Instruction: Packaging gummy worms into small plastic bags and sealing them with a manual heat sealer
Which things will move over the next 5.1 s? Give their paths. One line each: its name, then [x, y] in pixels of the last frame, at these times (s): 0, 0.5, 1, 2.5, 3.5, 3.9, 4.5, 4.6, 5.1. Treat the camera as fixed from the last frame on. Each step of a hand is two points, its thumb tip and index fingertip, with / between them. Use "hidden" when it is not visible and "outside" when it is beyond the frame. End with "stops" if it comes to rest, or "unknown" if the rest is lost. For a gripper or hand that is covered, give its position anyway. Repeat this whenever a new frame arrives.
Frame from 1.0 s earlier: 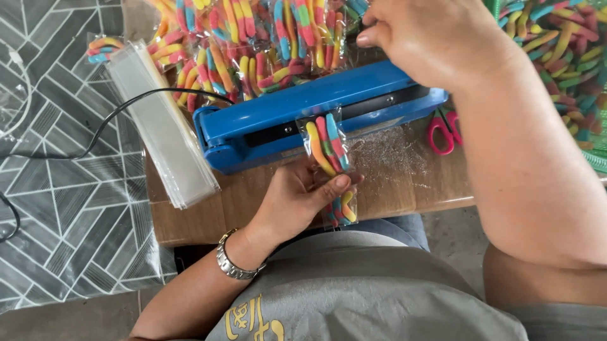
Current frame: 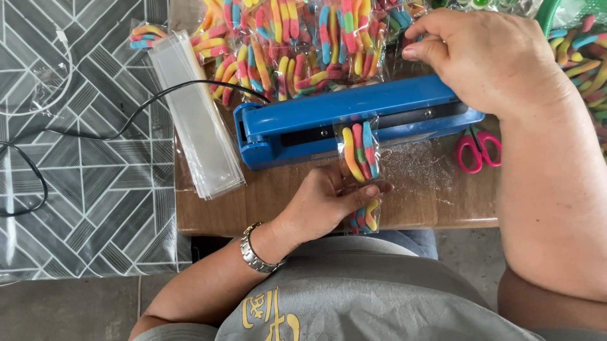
small clear bag of gummy worms: [360, 174] [361, 174] [360, 173] [361, 177] [360, 174] [360, 176] [362, 182] [360, 186] [352, 215]
blue heat sealer with hinged lever: [360, 107] [362, 107] [361, 111] [381, 85] stops
left hand: [375, 190]/[382, 182] [377, 194]/[388, 190] [378, 193]/[386, 187] [370, 181]/[377, 174] [366, 181]/[357, 185] [371, 176]/[372, 170] [373, 182]/[372, 186] [375, 188]/[375, 192] [359, 196]/[363, 183]
right hand: [412, 40]/[415, 32] [414, 40]/[419, 30] [411, 42]/[419, 27] [576, 97]/[578, 84] [353, 187]/[331, 110] [385, 103]/[391, 108] [388, 128]/[386, 129] [390, 141]/[400, 129] [386, 221]/[426, 184]

